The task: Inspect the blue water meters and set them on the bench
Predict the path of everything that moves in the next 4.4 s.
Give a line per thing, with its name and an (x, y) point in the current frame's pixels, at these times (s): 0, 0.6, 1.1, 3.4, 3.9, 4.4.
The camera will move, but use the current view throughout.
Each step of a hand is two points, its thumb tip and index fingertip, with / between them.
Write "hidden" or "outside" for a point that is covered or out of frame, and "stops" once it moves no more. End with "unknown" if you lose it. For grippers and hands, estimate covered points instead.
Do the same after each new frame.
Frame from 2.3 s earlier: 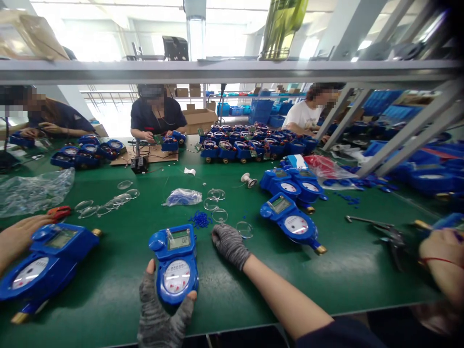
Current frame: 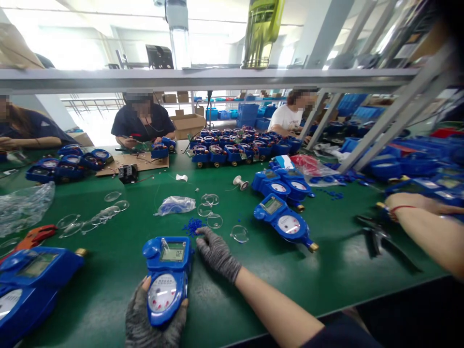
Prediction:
blue water meter: (168, 277) (156, 274) (155, 286) (156, 295) (156, 291) (156, 288)
left hand: (178, 298)/(147, 279) (151, 298)/(137, 268) (126, 283)/(124, 269) (129, 277)/(129, 269) unknown
right hand: (200, 239)/(197, 234) (208, 230)/(208, 231) (209, 234)/(209, 236) (212, 228)/(207, 227) (204, 230)/(204, 229) (212, 241)/(212, 241)

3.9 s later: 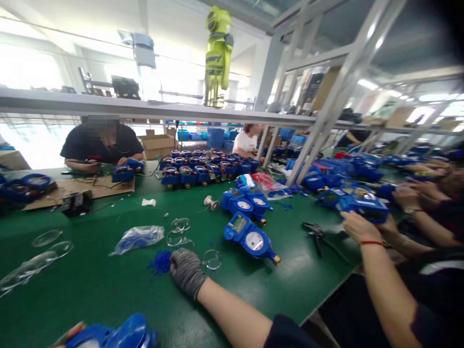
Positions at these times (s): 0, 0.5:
right hand: (174, 261)/(174, 260) (184, 273)/(183, 274)

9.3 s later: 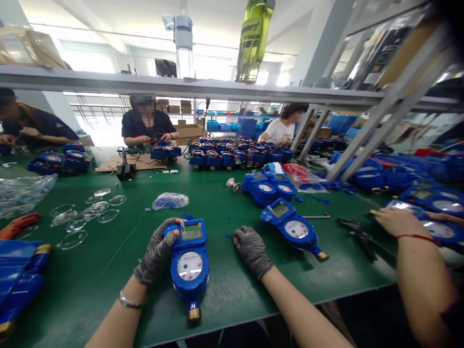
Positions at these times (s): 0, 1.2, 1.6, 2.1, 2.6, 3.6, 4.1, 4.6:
blue water meter: (190, 255) (189, 255) (188, 255) (187, 257) (188, 259) (186, 261) (178, 267) (181, 263)
left hand: (178, 228)/(180, 220) (179, 234)/(178, 222) (179, 235)/(178, 222) (177, 235)/(176, 224) (177, 239)/(178, 227) (171, 232)/(178, 225) stops
right hand: (235, 235)/(234, 237) (204, 248)/(201, 246) (207, 257)/(203, 255) (214, 223)/(210, 222) (199, 200)/(200, 202) (200, 222)/(198, 222) (169, 257)/(167, 251) (164, 277)/(168, 271)

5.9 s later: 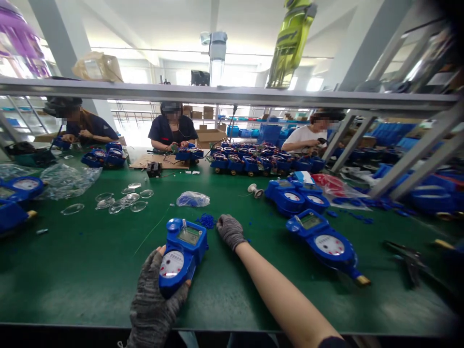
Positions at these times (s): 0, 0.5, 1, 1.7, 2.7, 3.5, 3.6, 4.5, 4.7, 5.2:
blue water meter: (181, 253) (181, 254) (179, 254) (179, 253) (179, 253) (180, 254) (180, 253) (186, 253) (186, 256) (184, 271)
left hand: (182, 277)/(161, 251) (176, 276)/(167, 254) (176, 277)/(159, 251) (177, 276)/(162, 255) (177, 275)/(162, 254) (178, 276)/(163, 256) (178, 277)/(163, 257) (170, 261)/(166, 242) (164, 252)/(165, 240) (170, 243)/(173, 235)
right hand: (220, 223)/(221, 225) (221, 228)/(218, 227) (224, 228)/(222, 227) (221, 228)/(220, 230) (209, 253)/(205, 253) (204, 248)/(203, 246) (204, 248)/(202, 244) (219, 221)/(218, 222) (222, 224)/(221, 225) (222, 228)/(222, 230)

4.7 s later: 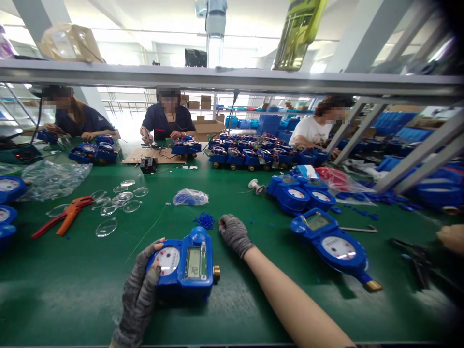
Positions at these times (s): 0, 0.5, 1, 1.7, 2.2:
blue water meter: (181, 264) (180, 283) stops
left hand: (156, 262)/(158, 246) (162, 252)/(167, 242) (164, 251)/(168, 240) stops
right hand: (221, 222)/(220, 224) (221, 228)/(221, 228) (223, 227)/(222, 228) (218, 292)/(219, 293) (224, 307)/(214, 301)

